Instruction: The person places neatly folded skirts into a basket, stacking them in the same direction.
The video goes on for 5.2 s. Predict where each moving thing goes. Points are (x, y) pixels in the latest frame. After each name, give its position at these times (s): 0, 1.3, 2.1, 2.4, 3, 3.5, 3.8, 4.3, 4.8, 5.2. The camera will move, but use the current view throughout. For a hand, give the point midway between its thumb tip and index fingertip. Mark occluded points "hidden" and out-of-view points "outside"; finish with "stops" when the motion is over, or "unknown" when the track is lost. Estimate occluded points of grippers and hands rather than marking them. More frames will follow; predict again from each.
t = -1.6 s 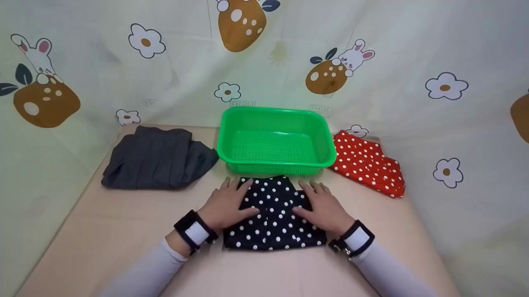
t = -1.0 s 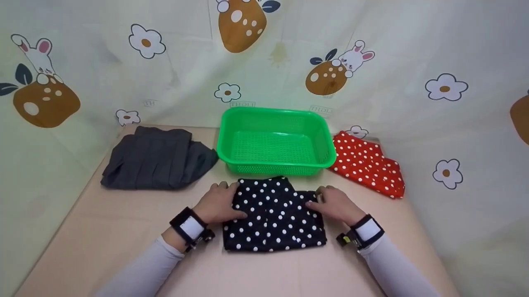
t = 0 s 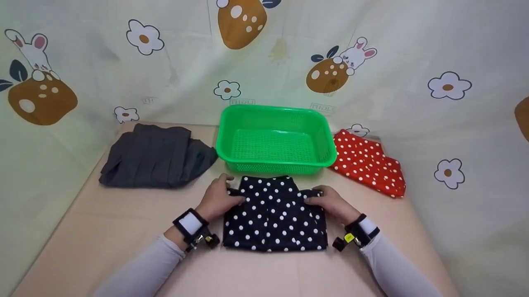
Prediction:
black polka-dot skirt: (274, 216) (275, 221) (277, 201) (276, 183) (276, 154) (276, 142) (276, 141) (275, 131) (272, 144) (272, 144)
left hand: (236, 191) (244, 202) (242, 179) (241, 162) (242, 133) (246, 120) (244, 122) (243, 111) (240, 101) (238, 104)
right hand: (304, 199) (295, 205) (301, 185) (302, 169) (302, 142) (305, 136) (306, 130) (312, 118) (319, 112) (310, 118)

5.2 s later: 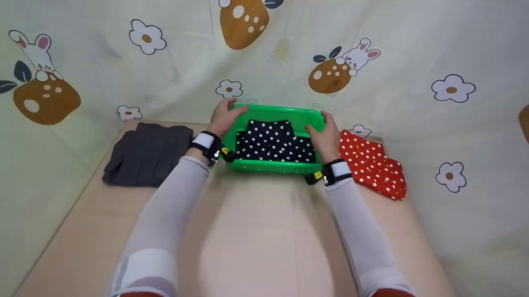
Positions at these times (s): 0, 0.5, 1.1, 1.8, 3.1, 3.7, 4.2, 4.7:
red polka-dot skirt: (369, 164) (369, 164) (369, 164) (369, 164) (367, 165) (365, 176) (359, 194) (347, 214)
left hand: (240, 104) (255, 130) (285, 195) (342, 193) (338, 179) (330, 188) (320, 201) (302, 232)
right hand: (312, 119) (287, 159) (289, 210) (355, 188) (383, 190) (382, 208) (381, 227) (372, 251)

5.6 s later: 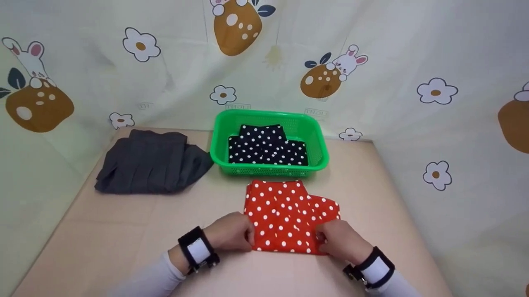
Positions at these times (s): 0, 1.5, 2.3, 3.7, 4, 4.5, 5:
red polka-dot skirt: (288, 219) (265, 214) (268, 215) (269, 212) (270, 213) (276, 203) (276, 179)
left hand: (245, 250) (220, 203) (223, 214) (231, 214) (234, 212) (234, 204) (235, 181)
right hand: (314, 249) (321, 196) (299, 215) (297, 211) (297, 210) (311, 198) (313, 176)

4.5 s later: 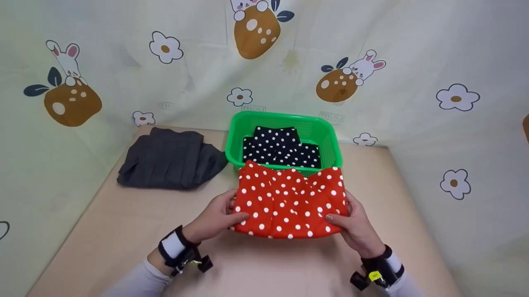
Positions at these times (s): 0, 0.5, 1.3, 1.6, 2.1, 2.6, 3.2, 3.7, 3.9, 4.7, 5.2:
red polka-dot skirt: (288, 204) (289, 180) (292, 142) (290, 143) (288, 140) (286, 140) (279, 148) stops
left hand: (247, 203) (249, 180) (255, 141) (255, 140) (254, 142) (253, 143) (247, 136) (248, 136) (247, 136) (245, 135) (254, 130)
right hand: (324, 200) (326, 178) (325, 142) (319, 146) (317, 148) (314, 150) (322, 146) (321, 147) (320, 147) (306, 148) (289, 150)

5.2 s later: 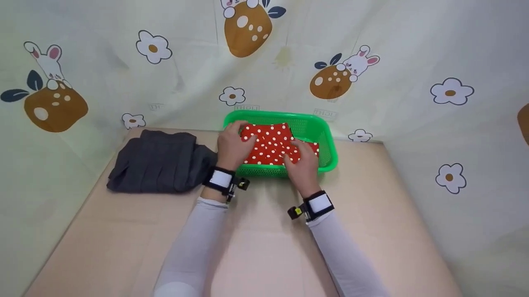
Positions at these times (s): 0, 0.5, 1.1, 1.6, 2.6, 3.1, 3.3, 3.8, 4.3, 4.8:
gray pleated skirt: (160, 163) (160, 163) (161, 163) (167, 172) (180, 192) (188, 201) (194, 207) (241, 221) (280, 217) (284, 217)
left hand: (248, 130) (203, 140) (166, 165) (171, 181) (158, 190) (169, 205) (176, 212) (219, 226) (257, 221) (264, 219)
right hand: (284, 149) (234, 158) (209, 182) (208, 188) (201, 192) (205, 204) (213, 212) (260, 225) (296, 225) (303, 225)

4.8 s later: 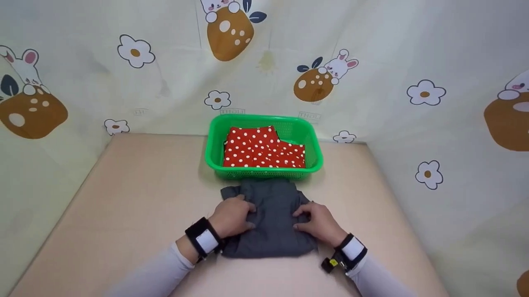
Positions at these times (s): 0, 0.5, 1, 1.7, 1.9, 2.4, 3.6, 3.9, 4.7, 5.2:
gray pleated skirt: (271, 219) (269, 219) (269, 219) (268, 220) (269, 220) (266, 216) (264, 217) (265, 217) (266, 203) (268, 177)
left hand: (251, 222) (219, 214) (215, 216) (229, 218) (236, 219) (256, 214) (253, 217) (254, 217) (244, 200) (240, 176)
right hand: (290, 225) (309, 205) (327, 201) (306, 214) (296, 218) (272, 215) (272, 219) (274, 218) (285, 199) (295, 172)

